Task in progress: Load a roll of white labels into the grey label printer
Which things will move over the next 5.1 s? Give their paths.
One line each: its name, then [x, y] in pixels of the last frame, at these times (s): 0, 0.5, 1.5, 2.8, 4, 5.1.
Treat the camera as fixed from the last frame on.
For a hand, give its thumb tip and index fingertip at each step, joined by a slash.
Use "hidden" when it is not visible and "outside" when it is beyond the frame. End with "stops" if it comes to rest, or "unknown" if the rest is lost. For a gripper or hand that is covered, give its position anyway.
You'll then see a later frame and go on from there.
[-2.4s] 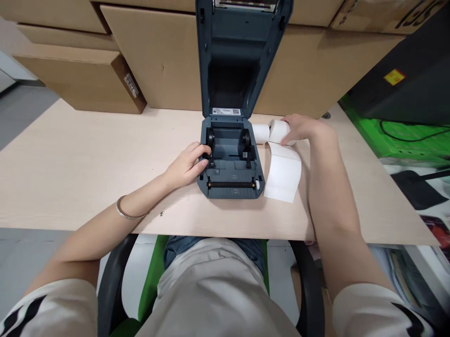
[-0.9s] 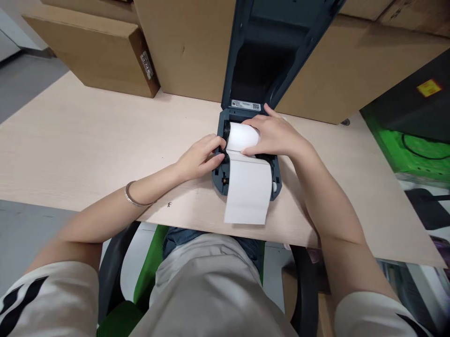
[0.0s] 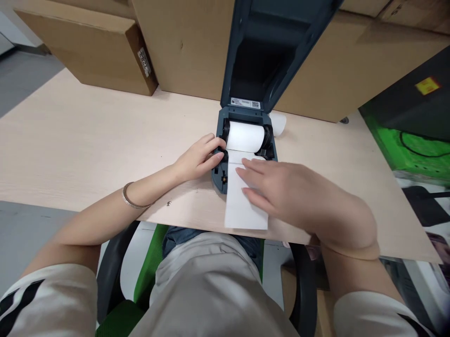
grey label printer lid: [268, 51] [268, 51] [268, 51] [258, 136] [252, 146] [253, 145]
left hand: [224, 154]/[225, 153] [224, 154]/[224, 153] [229, 190]/[239, 194] unknown
right hand: [246, 186]/[238, 175] [227, 200]/[230, 173] unknown

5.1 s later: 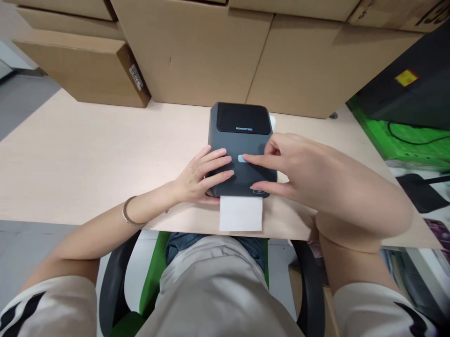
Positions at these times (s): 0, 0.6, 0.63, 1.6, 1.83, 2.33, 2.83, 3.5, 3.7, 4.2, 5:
large white label roll: [237, 141] [237, 141] [237, 141] [237, 141] [237, 141] [237, 141] [237, 141] [237, 141] [237, 141] [237, 141] [254, 107]
grey label printer lid: [242, 148] [242, 148] [242, 148] [242, 148] [242, 148] [254, 120] [267, 57] [255, 56] [253, 56] stops
left hand: [225, 204]/[232, 178] [225, 205]/[233, 180] [225, 204]/[233, 180] [225, 203]/[230, 168] [225, 206]/[232, 172] [219, 203]/[217, 156] [216, 206]/[222, 169] [214, 169]/[219, 147] [215, 170]/[217, 140] [218, 169]/[218, 153] [219, 168]/[216, 158]
right hand: [252, 180]/[244, 160] [250, 176]/[247, 165] [251, 177]/[245, 163] [252, 193]/[240, 158] [256, 188]/[240, 159] [275, 159]/[267, 119] [304, 103]/outside unknown

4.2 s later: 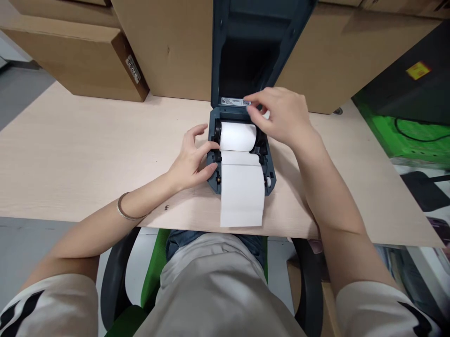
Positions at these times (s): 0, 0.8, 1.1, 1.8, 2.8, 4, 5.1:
large white label roll: [238, 137] [257, 100] [320, 84] [292, 117] [297, 116] stops
small white paper roll: [277, 118] [277, 118] [277, 118] [277, 118] [276, 130] [237, 133] [229, 136]
right hand: [251, 109]/[243, 103] [256, 128]/[258, 91] [310, 112]/[326, 70] [292, 130]/[291, 108] [270, 133]/[260, 128] [238, 138]/[238, 145] [240, 138]/[246, 141]

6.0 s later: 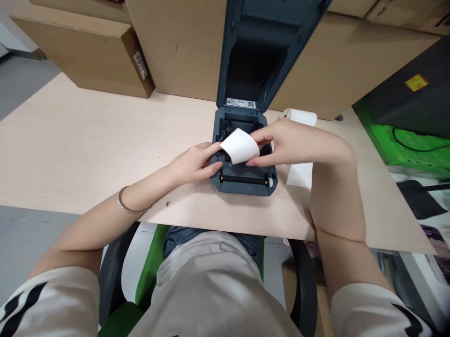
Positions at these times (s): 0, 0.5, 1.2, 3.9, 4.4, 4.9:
grey label printer lid: [264, 50] [264, 50] [264, 50] [278, 57] [252, 138] [249, 145]
left hand: [221, 164]/[228, 149] [221, 164]/[229, 150] [221, 164]/[229, 150] [229, 218]/[231, 214] [227, 215]/[234, 239] [209, 208]/[229, 166]
right hand: [248, 163]/[246, 157] [261, 173]/[251, 177] [261, 172]/[240, 172] [349, 37]/outside [268, 186]/[274, 149] [271, 200]/[267, 169]

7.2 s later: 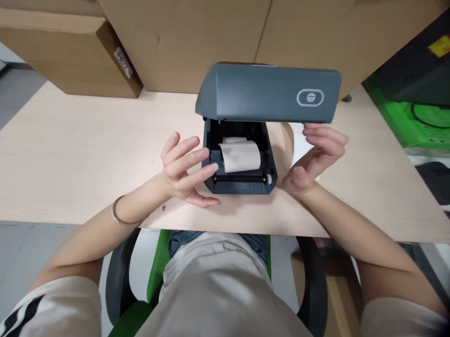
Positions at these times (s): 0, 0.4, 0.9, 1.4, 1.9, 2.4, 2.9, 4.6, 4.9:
large white label roll: [299, 106] [299, 106] [299, 106] [299, 106] [299, 106] [299, 106] [299, 106] [302, 109] [289, 111]
small white paper roll: [235, 141] [235, 141] [235, 141] [235, 141] [235, 141] [236, 143] hidden [274, 116] [274, 116]
grey label printer lid: [266, 94] [261, 106] [251, 18] stops
left hand: [208, 203]/[210, 165] [202, 182]/[206, 147] [212, 163]/[224, 142] [210, 165]/[228, 155] [212, 165]/[230, 155] [214, 165]/[229, 139] [215, 166]/[221, 141] [215, 167]/[214, 147] [215, 167]/[214, 148]
right hand: [293, 170]/[289, 130] [277, 153]/[275, 122] [257, 122]/[250, 102] [253, 76]/[255, 90] [239, 97]/[247, 104] [228, 146]/[230, 142] unknown

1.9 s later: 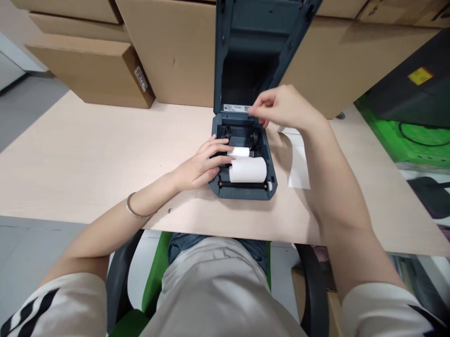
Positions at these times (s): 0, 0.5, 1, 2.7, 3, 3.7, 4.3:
large white label roll: [300, 124] [300, 124] [300, 124] [300, 123] [289, 125] [244, 134] [240, 137]
small white paper roll: [239, 153] [240, 152] hidden [274, 130] stops
left hand: [218, 171]/[235, 163] [219, 171]/[233, 148] [220, 172]/[227, 150] [220, 172]/[220, 155] stops
right hand: [244, 112]/[251, 118] [233, 155]/[234, 151] unknown

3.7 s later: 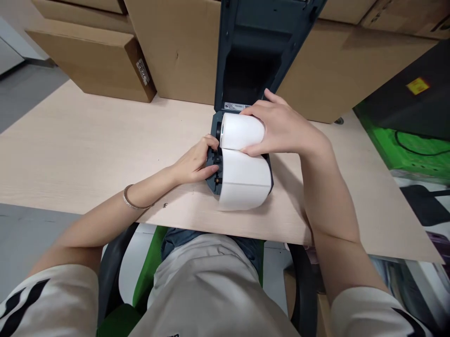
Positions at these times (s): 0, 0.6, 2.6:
left hand: [218, 170]/[216, 153] [219, 170]/[217, 153] [222, 229]/[227, 219]
right hand: [242, 151]/[233, 123] [241, 150]/[235, 131] outside

